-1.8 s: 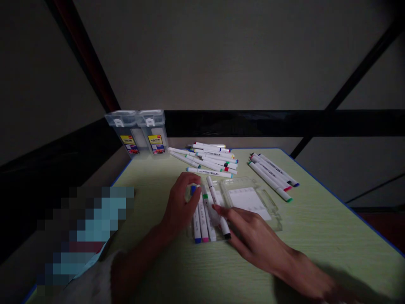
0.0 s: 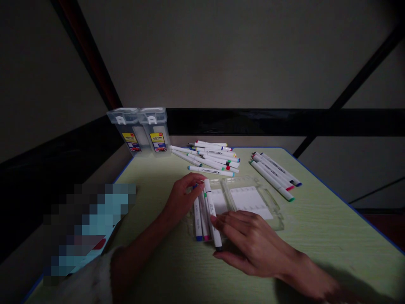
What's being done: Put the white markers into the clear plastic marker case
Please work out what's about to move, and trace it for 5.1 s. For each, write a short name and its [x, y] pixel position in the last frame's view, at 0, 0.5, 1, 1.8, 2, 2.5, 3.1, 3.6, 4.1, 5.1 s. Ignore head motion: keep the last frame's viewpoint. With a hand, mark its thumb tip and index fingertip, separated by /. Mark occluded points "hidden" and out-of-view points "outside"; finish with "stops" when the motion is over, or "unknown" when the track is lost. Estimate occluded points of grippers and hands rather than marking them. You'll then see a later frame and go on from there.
left hand: [204, 186]/[206, 181] [198, 186]/[209, 179] [198, 189]/[212, 184] [197, 191]/[211, 186] [198, 191]/[212, 186] [200, 192]/[213, 190] [200, 192]/[213, 190] [202, 193]/[215, 192] stops
right hand: [216, 254]/[210, 227] [215, 245]/[211, 223] [216, 242]/[210, 221] [218, 240]/[211, 219] [217, 241]/[211, 220] [220, 240]/[216, 230] [220, 241]/[213, 223] [222, 243]/[217, 227] [225, 242]/[221, 239] [225, 242]/[221, 239]

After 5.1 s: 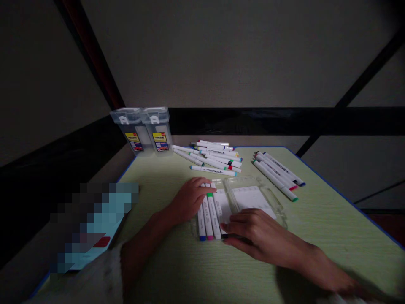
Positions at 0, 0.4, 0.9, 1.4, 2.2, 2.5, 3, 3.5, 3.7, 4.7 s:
left hand: [206, 194]/[218, 193] [206, 193]/[217, 190] [207, 193]/[217, 191] [204, 190]/[216, 187] [194, 170]/[203, 169] [194, 168]/[203, 164] [196, 174]/[205, 166] [196, 174]/[205, 168] [196, 173]/[205, 169] [194, 174]/[201, 172]

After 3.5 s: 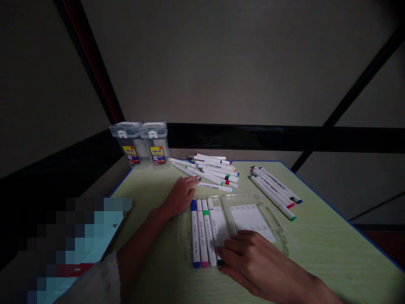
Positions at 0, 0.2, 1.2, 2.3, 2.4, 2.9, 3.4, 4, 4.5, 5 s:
white marker with light blue cap: [213, 187] [212, 187] [209, 188] [212, 186] [212, 186] [211, 188] [211, 189] [210, 188] [207, 189] [202, 192]
left hand: [193, 189]/[202, 183] [193, 188]/[202, 184] [191, 189]/[198, 187] [201, 186]/[208, 176] [201, 187]/[208, 176] [202, 188]/[208, 178] [203, 189]/[207, 178] [197, 189]/[200, 172] [191, 190]/[192, 184] [187, 193]/[187, 192]
right hand: [224, 270]/[225, 267] [223, 267]/[224, 266] [219, 265]/[226, 264] [214, 256]/[224, 261] [214, 258]/[222, 261] [213, 262]/[221, 259] [213, 262]/[222, 260] [215, 252]/[224, 259] [219, 267]/[224, 262] [223, 268]/[220, 264]

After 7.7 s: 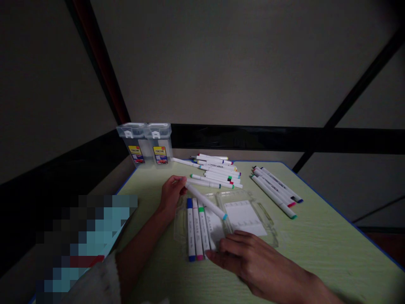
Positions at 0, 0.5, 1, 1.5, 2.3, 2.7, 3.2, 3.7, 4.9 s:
white marker with light blue cap: [204, 200] [206, 204] [209, 208] [208, 210] [209, 216] [211, 220] [214, 221] [216, 223] [217, 225]
left hand: [188, 178]/[185, 182] [190, 179]/[187, 182] [193, 181]/[189, 183] [193, 181]/[189, 184] [197, 183]/[197, 183] [199, 188]/[201, 180] [200, 191]/[205, 187] [202, 196]/[211, 191] [202, 199]/[212, 198]
right hand: [229, 265]/[206, 255] [229, 257]/[217, 253] [234, 233]/[240, 241] [230, 237]/[230, 240] [227, 246]/[228, 247] [226, 256]/[217, 234] [227, 259]/[213, 239] [226, 264]/[213, 238] [225, 262]/[212, 239]

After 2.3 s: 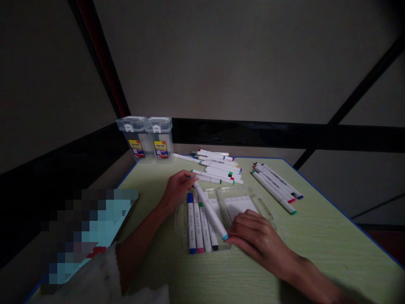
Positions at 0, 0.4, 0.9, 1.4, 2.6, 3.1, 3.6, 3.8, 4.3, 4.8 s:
white marker with light blue cap: [210, 210] [212, 214] [215, 215] [216, 218] [218, 219] [217, 218] [218, 219] [217, 219] [220, 218] [222, 215]
left hand: [198, 178]/[197, 177] [200, 183]/[202, 175] [201, 186]/[206, 182] [203, 191]/[212, 186] [203, 194]/[213, 193] [202, 196]/[212, 186] stops
right hand: [228, 240]/[229, 241] [227, 249]/[218, 227] [228, 252]/[214, 232] [226, 257]/[213, 232] [226, 255]/[212, 233] [224, 256]/[209, 237] [225, 259]/[213, 238] [225, 259]/[212, 239] [227, 257]/[215, 236] [223, 256]/[211, 237]

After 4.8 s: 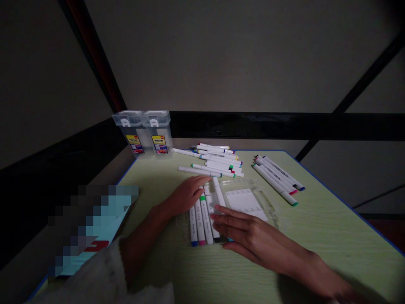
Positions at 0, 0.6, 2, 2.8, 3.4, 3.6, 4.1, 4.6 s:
white marker with light blue cap: [222, 208] [218, 210] [216, 198] [223, 190] [228, 194] [233, 189] [258, 174] [261, 178]
left hand: [204, 190]/[213, 180] [203, 190]/[214, 181] [200, 183]/[207, 172] [192, 174]/[197, 168] [195, 176]/[198, 166] [186, 172]/[189, 166] [186, 173]/[188, 168] [187, 174]/[191, 170]
right hand: [224, 247]/[212, 229] [224, 246]/[212, 230] [232, 233]/[217, 223] [243, 210]/[234, 195] [240, 206]/[239, 203] [244, 202]/[243, 198] [266, 187]/[270, 188] [269, 188]/[273, 188]

